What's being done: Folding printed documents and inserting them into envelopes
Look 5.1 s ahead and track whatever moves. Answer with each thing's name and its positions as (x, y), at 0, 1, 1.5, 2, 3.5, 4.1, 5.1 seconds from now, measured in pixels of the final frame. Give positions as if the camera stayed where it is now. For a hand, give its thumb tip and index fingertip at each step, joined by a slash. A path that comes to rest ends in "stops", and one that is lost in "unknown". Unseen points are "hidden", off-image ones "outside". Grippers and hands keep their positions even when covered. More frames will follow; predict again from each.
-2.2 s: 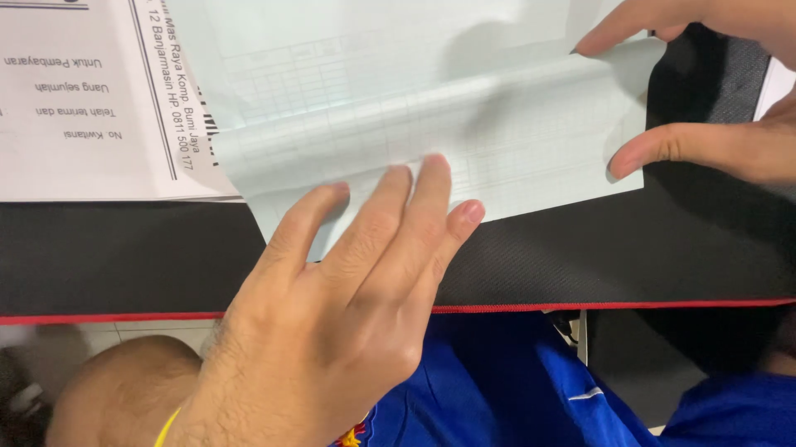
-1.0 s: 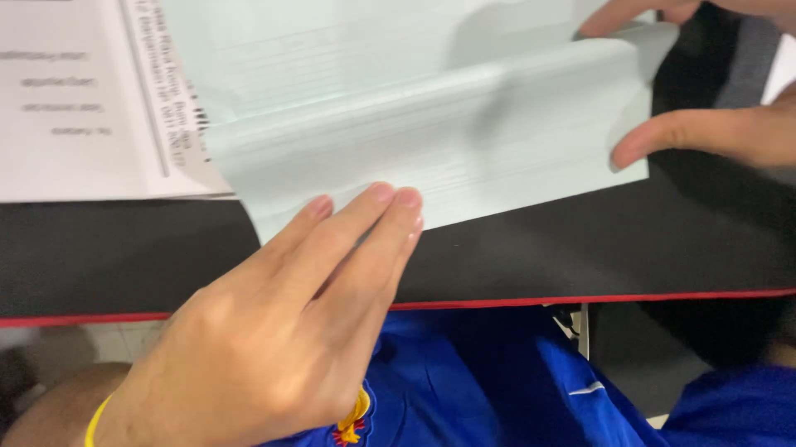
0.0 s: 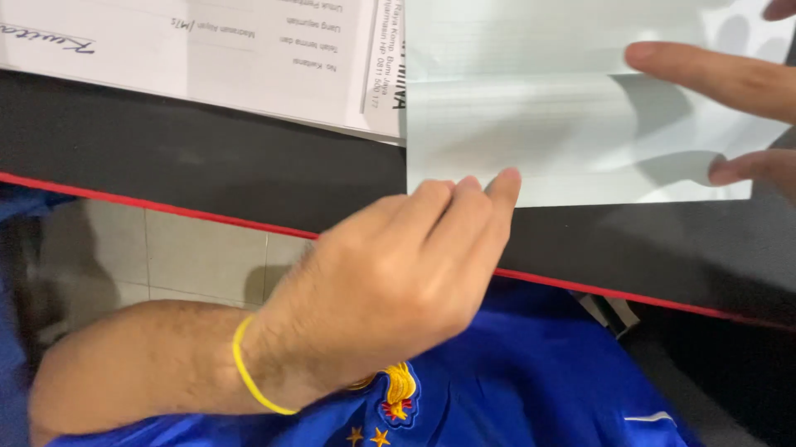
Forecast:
pale green printed form: (585, 81) (567, 85) (581, 73) (581, 67) (563, 74) (581, 78) (564, 70)
left hand: (471, 199)/(504, 171) (453, 190)/(495, 175) (428, 164)/(531, 155) (455, 212)/(599, 103) (426, 172)/(394, 59) (416, 175)/(403, 67) (429, 200)/(400, 73)
right hand: (737, 169)/(650, 54) (718, 104)/(604, 83) (730, 105)/(620, 65) (759, 92)/(579, 66) (698, 176)/(759, 79) (723, 111)/(555, 14) (718, 215)/(772, 71)

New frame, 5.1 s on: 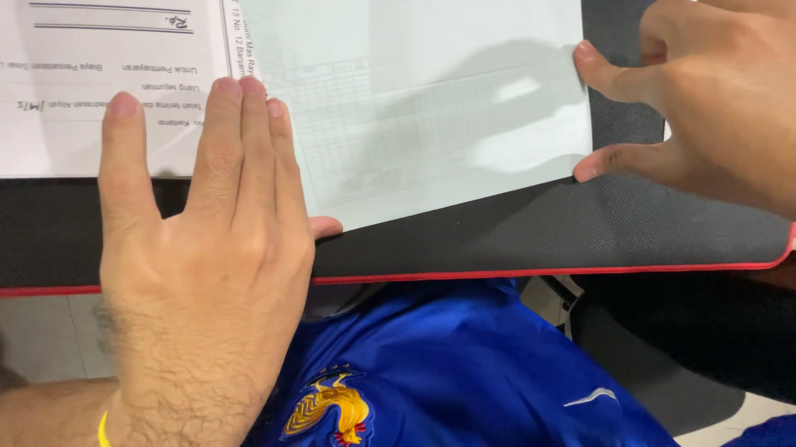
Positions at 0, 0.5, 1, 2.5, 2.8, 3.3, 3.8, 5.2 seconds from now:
pale green printed form: (423, 77) (451, 88) (456, 89) (571, 79) (543, 85) (561, 157) (597, 104) (554, 100)
left hand: (331, 212)/(265, 100) (357, 246)/(300, 48) (374, 299)/(397, 195) outside (428, 217)/(472, 134) (537, 226)/(535, 228) (439, 140)/(508, 94) (548, 179)/(616, 145)
right hand: (585, 176)/(589, 54) (586, 175)/(636, 65) (581, 261)/(547, 137) outside (643, 31)/outside (637, 75)/(604, 9) outside (604, 67)/(602, 29)

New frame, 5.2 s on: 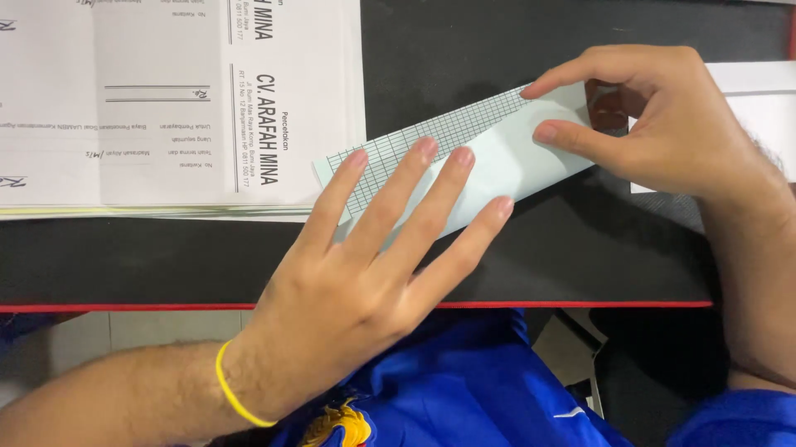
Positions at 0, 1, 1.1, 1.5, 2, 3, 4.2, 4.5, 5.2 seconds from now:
pale green printed form: (479, 161) (453, 144) stops
left hand: (453, 225)/(501, 198) (396, 176)/(449, 127) (410, 181)/(459, 128) (418, 188)/(465, 138) (423, 184)/(478, 141) (453, 232)/(479, 143) (458, 238)/(475, 149) (457, 239)/(471, 146) (448, 237)/(479, 137)
right hand: (536, 132)/(531, 103) (531, 215)/(513, 127) (533, 214)/(515, 125) (537, 199)/(526, 135) (535, 195)/(530, 131) (535, 198)/(530, 137) (534, 196)/(540, 127) (531, 199)/(536, 132) (562, 138)/(564, 82)

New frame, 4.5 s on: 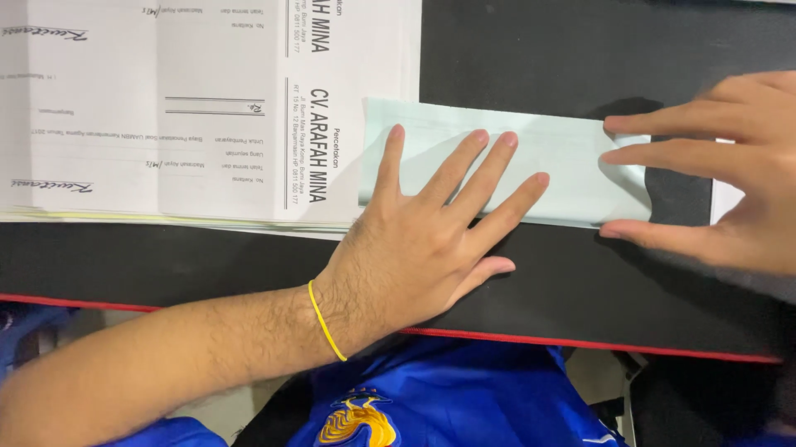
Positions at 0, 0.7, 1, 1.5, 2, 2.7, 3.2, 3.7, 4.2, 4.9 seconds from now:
left hand: (512, 268)/(541, 175) (504, 266)/(550, 165) (504, 257)/(544, 165) (507, 261)/(555, 167) (501, 270)/(547, 165) (504, 278)/(542, 162) (511, 260)/(542, 161) (516, 272)/(544, 159) (511, 284)/(541, 154) (517, 264)/(539, 151)
right hand: (598, 230)/(613, 157) (642, 166)/(651, 103) (628, 167)/(639, 116) (626, 185)/(617, 127) (576, 216)/(573, 138) (548, 223)/(562, 150) (554, 224)/(561, 154) (564, 225)/(566, 157) (579, 238)/(570, 160) (590, 246)/(576, 163)

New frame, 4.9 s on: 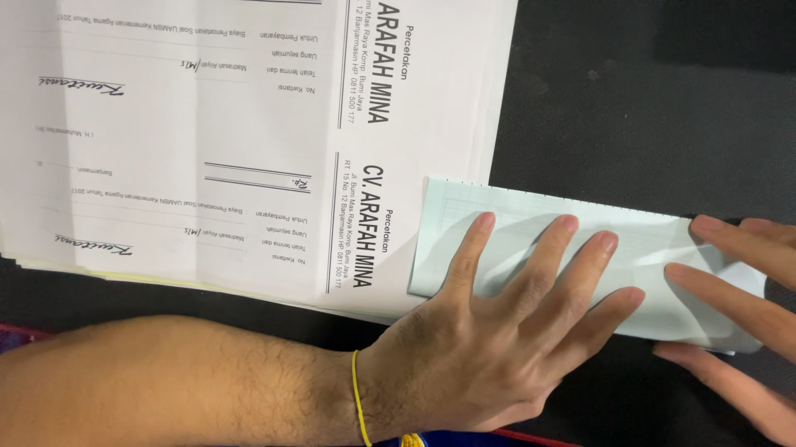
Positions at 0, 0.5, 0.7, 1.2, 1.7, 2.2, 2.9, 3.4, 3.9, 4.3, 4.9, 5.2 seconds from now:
pale green printed form: (587, 267) (573, 265) (576, 268) (575, 268) (580, 276) (591, 286) (589, 289) (609, 290) (595, 288) (580, 281) (572, 283) (553, 274)
left hand: (588, 380)/(650, 291) (574, 385)/(664, 285) (568, 390)/(657, 289) (568, 384)/(657, 286) (555, 383)/(650, 299) (562, 400)/(644, 318) (569, 406)/(651, 328) (561, 345)/(643, 329) (559, 332)/(642, 321) (559, 338)/(640, 326) (561, 331)/(632, 318) (544, 324)/(621, 315)
right hand: (674, 353)/(677, 262) (704, 365)/(725, 266) (706, 361)/(745, 260) (706, 367)/(745, 264) (657, 356)/(693, 271) (682, 364)/(719, 270) (655, 360)/(706, 262) (651, 348)/(697, 266) (604, 337)/(709, 266) (629, 334)/(725, 281) (622, 309)/(715, 274) (684, 332)/(687, 254)

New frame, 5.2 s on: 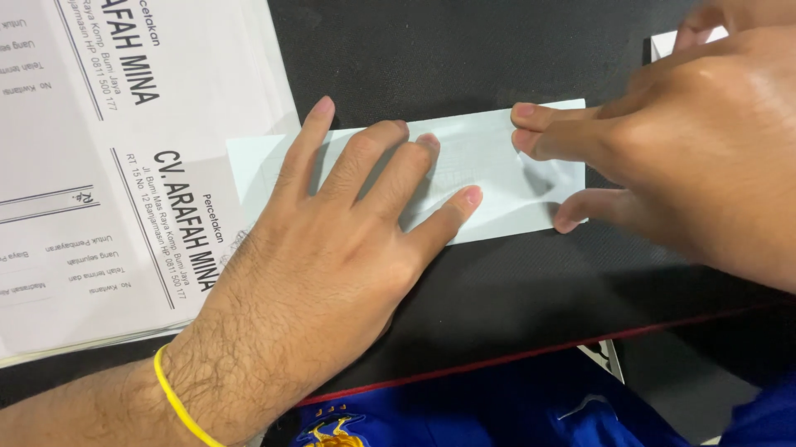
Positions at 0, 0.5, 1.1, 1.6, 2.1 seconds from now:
pale green printed form: (417, 186) (415, 184) (426, 186) (435, 177) (433, 183)
left hand: (402, 229)/(466, 192) (417, 244)/(431, 190) (453, 360)/(391, 255) (410, 378)/(282, 286) (397, 376)/(259, 297)
right hand: (557, 203)/(535, 129) (571, 202)/(526, 133) (584, 196)/(531, 129) (600, 209)/(539, 123) (594, 213)/(538, 128)

